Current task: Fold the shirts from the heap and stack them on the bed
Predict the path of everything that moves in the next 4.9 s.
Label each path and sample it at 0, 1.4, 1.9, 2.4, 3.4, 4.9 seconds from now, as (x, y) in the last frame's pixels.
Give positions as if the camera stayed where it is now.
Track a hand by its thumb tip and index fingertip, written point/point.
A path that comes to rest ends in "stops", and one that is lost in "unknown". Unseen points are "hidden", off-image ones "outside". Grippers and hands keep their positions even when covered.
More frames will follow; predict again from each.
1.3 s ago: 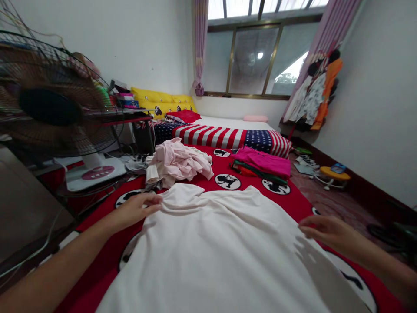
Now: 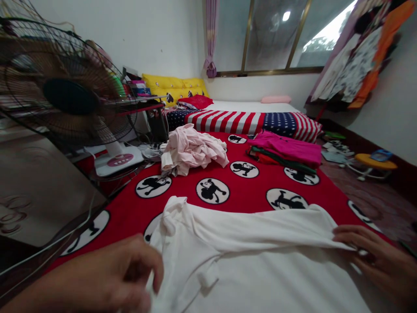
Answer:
white T-shirt with pink print: (254, 270) (258, 265) (260, 227) (255, 218) (251, 222) (243, 224)
left hand: (153, 291)/(156, 276) (167, 185)/(164, 186) (206, 144)/(203, 146) (224, 160)/(227, 152) (223, 151)/(226, 146) (219, 167)/(228, 162)
right hand: (339, 248)/(331, 240) (390, 231)/(381, 220) (383, 186)/(394, 177) (311, 173)/(309, 169) (308, 174)/(312, 168) (294, 182)/(289, 178)

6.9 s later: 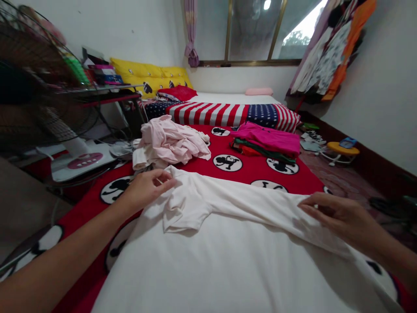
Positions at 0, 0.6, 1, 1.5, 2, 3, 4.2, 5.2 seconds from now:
white T-shirt with pink print: (238, 248) (232, 251) (234, 229) (234, 230) (228, 254) (233, 251) (236, 222) (240, 232)
left hand: (178, 181)/(173, 184) (174, 186)/(167, 187) (174, 205)/(170, 212) (163, 167)/(168, 167) (194, 188)/(195, 188) (199, 180)/(191, 175) (201, 154)/(196, 149) outside
right hand: (300, 208)/(301, 209) (193, 227)/(190, 223) (179, 231)/(176, 222) (177, 226)/(175, 222) (238, 212)/(230, 205) unknown

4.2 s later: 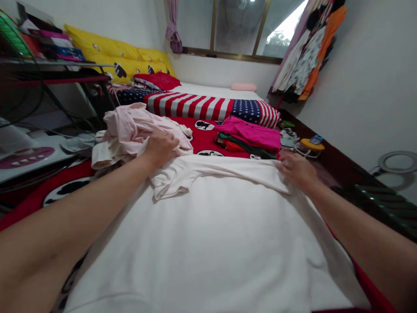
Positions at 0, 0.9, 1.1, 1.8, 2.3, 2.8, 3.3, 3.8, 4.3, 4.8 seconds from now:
white T-shirt with pink print: (218, 222) (222, 236) (219, 238) (221, 199) (219, 197) (219, 193) (231, 191) (233, 193) (218, 190) (207, 192)
left hand: (181, 149)/(175, 144) outside outside (151, 167)/(159, 176) (166, 186)/(177, 185) (181, 191)/(189, 188) (159, 187)/(162, 175) (178, 188)/(182, 173) (211, 211)/(216, 205) (239, 234)/(249, 229)
right hand: (279, 163)/(281, 158) (320, 298)/(309, 291) (321, 290)/(309, 281) unknown

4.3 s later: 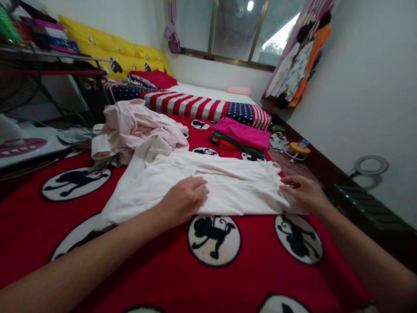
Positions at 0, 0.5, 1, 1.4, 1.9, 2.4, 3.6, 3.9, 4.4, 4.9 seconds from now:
white T-shirt with pink print: (212, 183) (201, 184) (193, 180) (192, 181) (192, 182) (193, 183) (151, 188) (170, 184) (163, 185) (163, 185)
left hand: (204, 199)/(209, 195) (229, 219)/(237, 215) (239, 196)/(241, 182) (238, 201)/(239, 184) unknown
right hand: (278, 186)/(279, 182) (280, 169)/(280, 170) (274, 171)/(274, 171) (275, 166)/(277, 168) (277, 169)/(283, 177) (269, 183)/(274, 181) (151, 168)/(157, 165) (210, 169)/(218, 165) (195, 204)/(195, 204) (203, 191)/(205, 195)

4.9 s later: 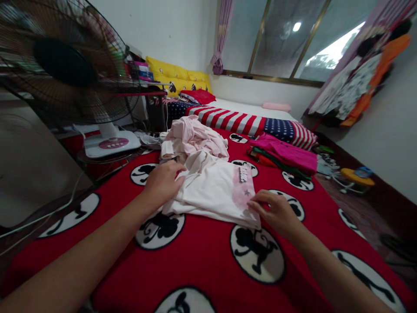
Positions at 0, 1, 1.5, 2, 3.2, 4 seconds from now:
white T-shirt with pink print: (212, 189) (217, 195) (242, 199) (285, 206) (254, 208) (255, 188)
left hand: (187, 178)/(190, 175) (212, 173)/(211, 162) (221, 192)/(227, 177) (220, 163)/(226, 167) (223, 188)/(227, 174) (287, 263)/(274, 208)
right hand: (248, 202)/(248, 207) (240, 184)/(246, 179) unknown

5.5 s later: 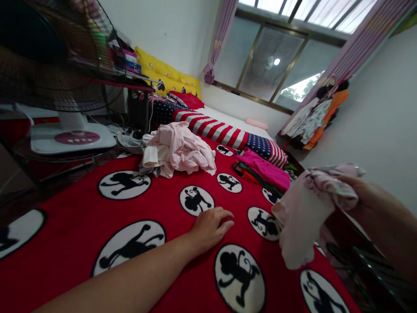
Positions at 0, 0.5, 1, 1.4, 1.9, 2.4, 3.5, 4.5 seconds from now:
white T-shirt with pink print: hidden (273, 149) (266, 167) stops
pale pink shirt: (184, 149) (184, 149) (184, 149) (184, 149) (184, 149) (190, 149) (229, 215) (218, 211)
left hand: (233, 222)/(235, 219) (227, 224)/(234, 225) (227, 221)/(233, 223) (225, 218)/(231, 219) (225, 224)/(231, 222) (189, 145)/(190, 136) (242, 257)/(248, 260) (193, 183)/(194, 173)

